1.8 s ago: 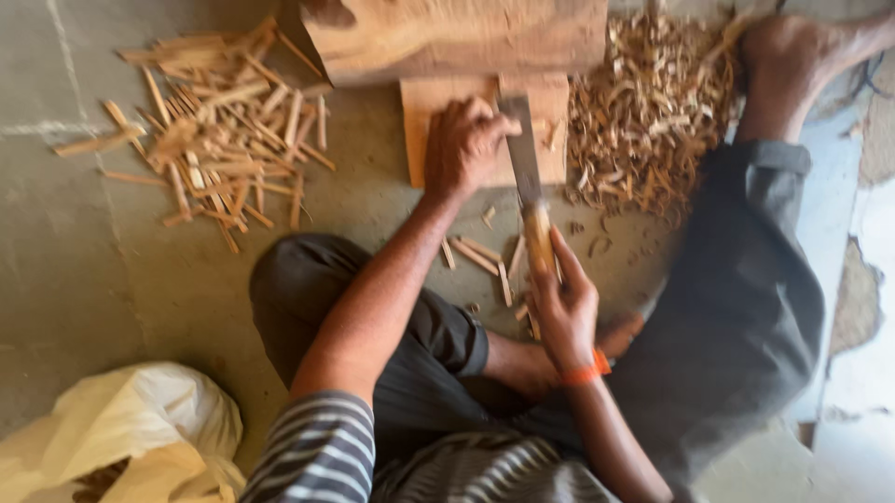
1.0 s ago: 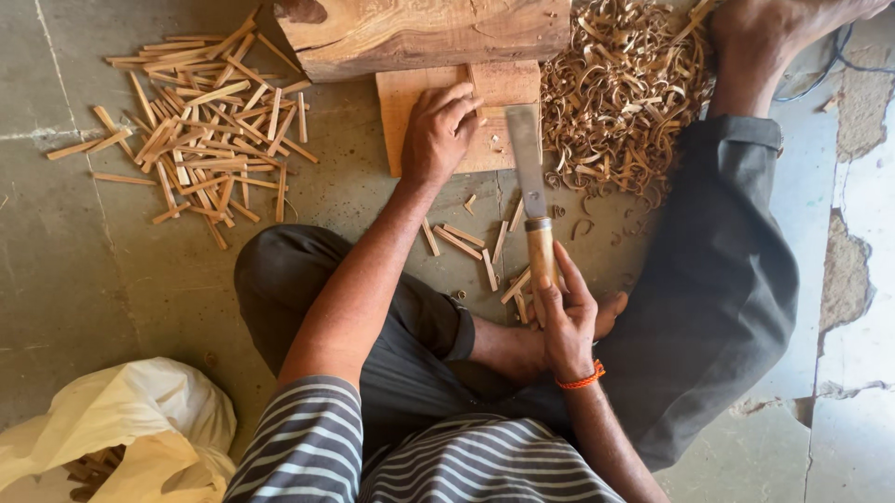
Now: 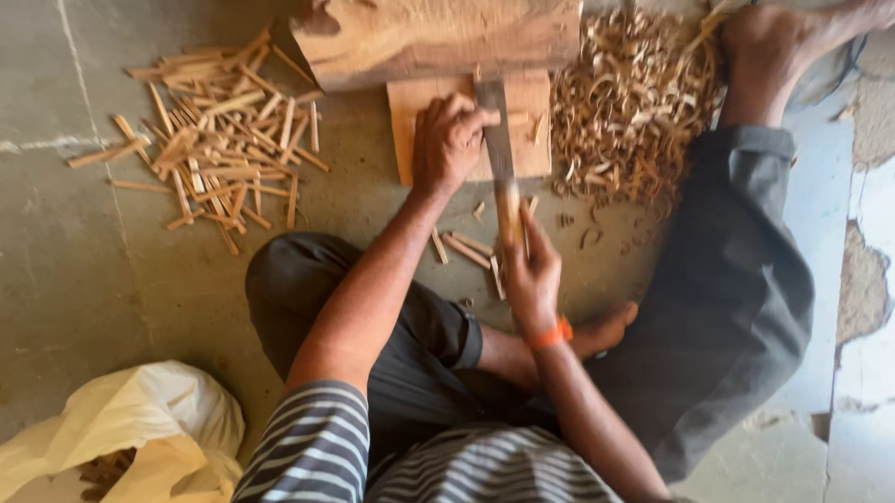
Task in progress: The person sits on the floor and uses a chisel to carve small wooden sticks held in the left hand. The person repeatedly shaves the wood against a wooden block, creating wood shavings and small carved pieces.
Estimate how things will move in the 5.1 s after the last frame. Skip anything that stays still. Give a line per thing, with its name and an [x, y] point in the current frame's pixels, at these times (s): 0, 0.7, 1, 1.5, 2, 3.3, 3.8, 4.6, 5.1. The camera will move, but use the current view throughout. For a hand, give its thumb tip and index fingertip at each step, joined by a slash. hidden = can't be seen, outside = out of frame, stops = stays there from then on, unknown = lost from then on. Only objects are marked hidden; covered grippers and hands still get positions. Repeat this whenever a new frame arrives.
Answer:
chisel with wooden handle: [505, 182] [568, 214] [549, 219] [533, 221] [511, 206] [555, 222] [536, 244] [529, 230] [541, 234]
small wooden stick: [480, 78] [475, 91] [487, 95] [481, 86] [482, 92] [471, 87] [477, 89] [401, 118] hidden
left hand: [477, 122]/[490, 115] [489, 131]/[495, 118] [485, 128]/[499, 121] [484, 121]/[489, 87] [480, 122]/[494, 119] [489, 126]/[487, 106] [472, 101]/[463, 96] [404, 117]/[399, 112] [606, 100]/[603, 103]
right hand: [505, 233]/[519, 200] [572, 277]/[581, 247] [554, 282]/[566, 248] [541, 286]/[554, 252] [513, 260]/[529, 223] [557, 286]/[571, 253] [540, 302]/[555, 269] [529, 282]/[541, 251] [540, 282]/[553, 254]

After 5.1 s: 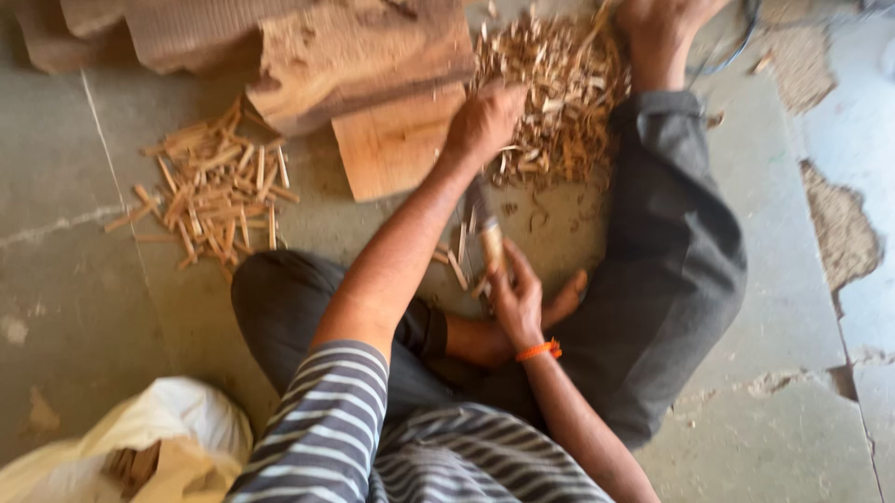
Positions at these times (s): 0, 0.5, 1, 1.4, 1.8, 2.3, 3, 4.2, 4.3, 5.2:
chisel with wooden handle: [485, 222] [541, 207] [545, 208] [542, 210] [539, 209] [537, 208] [493, 206] [487, 196] [489, 195] [450, 190]
small wooden stick: [473, 219] [473, 219] [471, 199] [455, 194] [438, 197] [392, 124] [421, 114] stops
left hand: [513, 100]/[514, 104] [466, 226]/[452, 217] [469, 214]/[469, 206] [458, 214]/[451, 196] [430, 201]/[425, 171] [392, 134]/[386, 125] [438, 148]/[426, 128] [434, 147]/[423, 131] [434, 147]/[423, 130] [421, 138]/[428, 130]
right hand: [493, 264]/[504, 240] [535, 253]/[544, 231] [539, 249]/[545, 231] [537, 248]/[542, 230] [536, 247]/[540, 229] [533, 249]/[541, 231] [495, 257]/[511, 230] [496, 240]/[508, 212] [498, 243]/[511, 216] [463, 238]/[476, 212]

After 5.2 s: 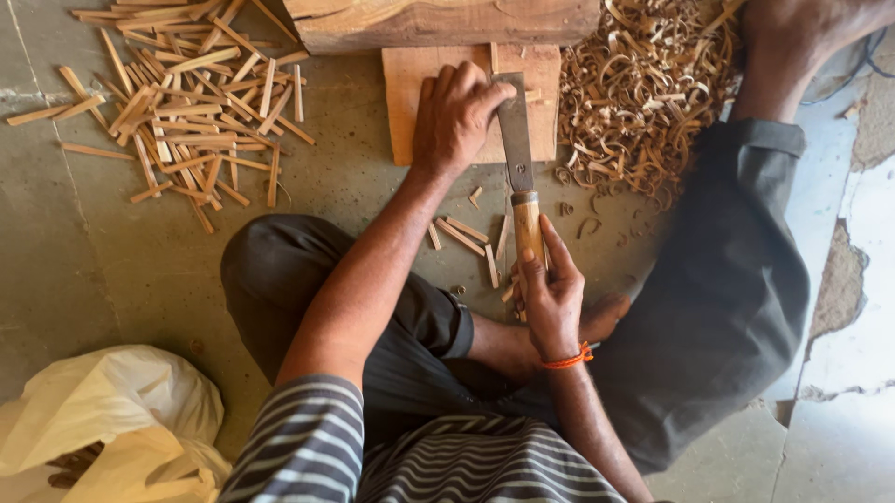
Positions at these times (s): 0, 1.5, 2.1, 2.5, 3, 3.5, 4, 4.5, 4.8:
chisel with wooden handle: [523, 191] [564, 207] [533, 216] [520, 170] [530, 213] [530, 211] [515, 168] [565, 198] [535, 215]
left hand: [488, 93]/[506, 91] [497, 110]/[514, 103] stops
right hand: [526, 259]/[542, 225] [558, 274]/[575, 240] [534, 279]/[552, 243] [519, 222]/[537, 186] [528, 273]/[549, 238] [529, 271]/[547, 232] [511, 218]/[531, 182] [555, 261]/[576, 225] [536, 277]/[553, 242]

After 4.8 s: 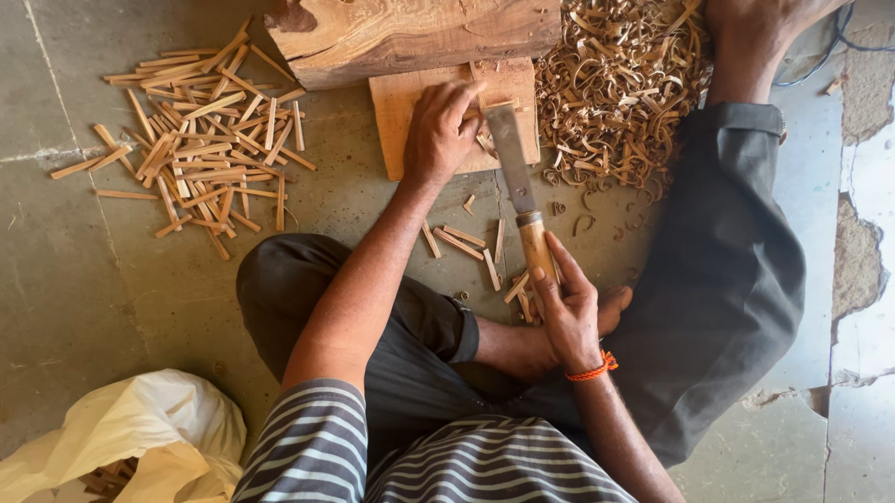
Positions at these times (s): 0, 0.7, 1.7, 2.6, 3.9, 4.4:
chisel with wooden handle: [527, 212] [508, 174] [567, 202] [505, 181] [531, 211] [514, 188]
left hand: [480, 115]/[481, 85] [476, 122]/[486, 112] stops
right hand: [535, 271]/[548, 236] [512, 234]/[527, 199] [564, 265]/[582, 229] [510, 241]/[525, 207] [543, 274]/[555, 237] [519, 243]/[534, 209]

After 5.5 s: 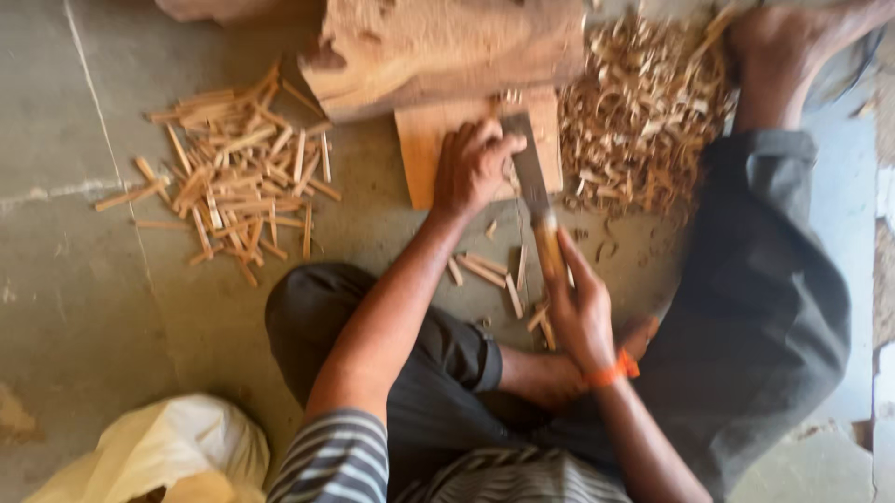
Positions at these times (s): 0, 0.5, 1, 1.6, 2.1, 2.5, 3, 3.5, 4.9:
chisel with wooden handle: [541, 217] [538, 207] [540, 214] [591, 214] [608, 262] [564, 256] [573, 238] [576, 247] [571, 249]
small wooden stick: [498, 110] [494, 105] [495, 111] [484, 117] [415, 121] [410, 144] hidden hidden hidden
left hand: [503, 142]/[518, 138] [504, 148]/[514, 142] [503, 157]/[510, 150] [487, 126]/[484, 116] [421, 123]/[432, 132] [385, 170]/[382, 147] [465, 257]/[466, 249] [483, 245]/[482, 244] [481, 238]/[481, 238]
right hand: [550, 256]/[563, 218] [546, 259]/[558, 221] [549, 271]/[562, 236] [582, 277]/[594, 242] [592, 307]/[621, 285] [571, 307]/[578, 274] [594, 285]/[601, 258] [595, 291]/[594, 267] [590, 289]/[587, 268]

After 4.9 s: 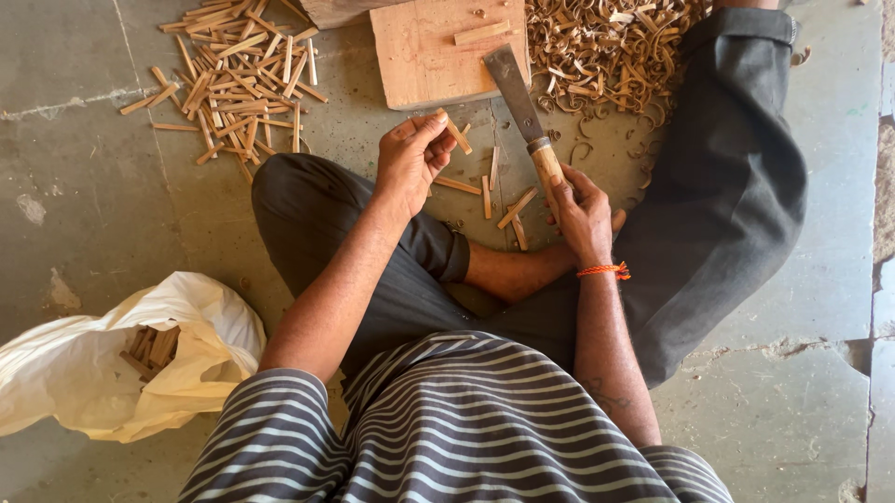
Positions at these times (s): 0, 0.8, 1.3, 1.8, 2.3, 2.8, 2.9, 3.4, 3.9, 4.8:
chisel with wooden handle: [537, 141] [534, 140] [540, 140] [554, 130] [529, 121] [512, 103] [505, 82] [576, 83] [529, 119] [556, 79]
small wooden stick: [456, 134] [471, 48] [480, 2] [480, 6] [487, 12] [479, 1] outside [483, 6] [483, 3] [476, 3]
left hand: [439, 117]/[442, 123] [461, 58]/[466, 46] [486, 43]/[488, 25] [492, 48]/[491, 25] [487, 46]/[489, 18] [481, 37]/[489, 38] [481, 39]/[489, 35] [493, 38]/[497, 28] [488, 43]/[490, 12] [492, 37]/[491, 12]
right hand: [555, 177]/[557, 164] [555, 180]/[558, 167] [551, 179]/[555, 171] [563, 183]/[572, 157] [539, 172]/[554, 142] [516, 149]/[533, 120] [507, 130]/[526, 104] [572, 138]/[588, 113] [538, 170]/[553, 144] [548, 130]/[564, 103]

